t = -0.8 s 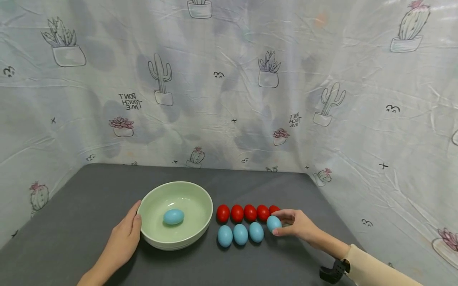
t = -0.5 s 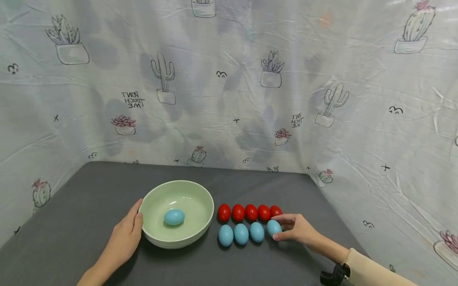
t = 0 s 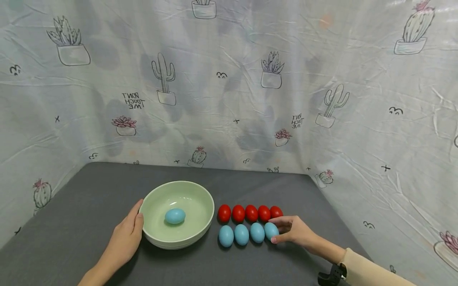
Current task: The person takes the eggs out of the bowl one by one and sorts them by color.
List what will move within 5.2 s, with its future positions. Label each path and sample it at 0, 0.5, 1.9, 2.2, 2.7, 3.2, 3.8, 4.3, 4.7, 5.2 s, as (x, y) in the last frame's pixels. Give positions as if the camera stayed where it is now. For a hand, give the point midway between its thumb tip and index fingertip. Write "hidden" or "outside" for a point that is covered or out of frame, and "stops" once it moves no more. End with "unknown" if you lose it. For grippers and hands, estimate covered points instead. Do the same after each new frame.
light blue egg: (175, 216) (175, 216) (175, 216) (175, 218) (167, 227) (163, 234) (166, 235) (180, 219) (235, 210) (284, 219)
right hand: (269, 232) (268, 234) (176, 208) (171, 215) (164, 227) (161, 236) (161, 237) (175, 222) (231, 213) (281, 221)

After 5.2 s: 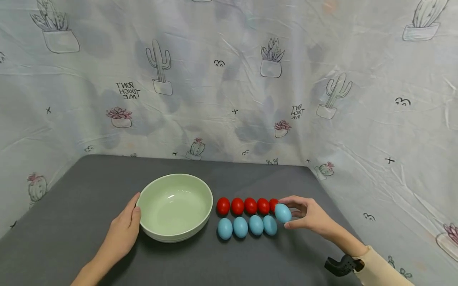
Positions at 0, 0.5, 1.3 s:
light blue egg: (283, 214) (286, 223) (283, 224)
right hand: (280, 215) (284, 226) (282, 226)

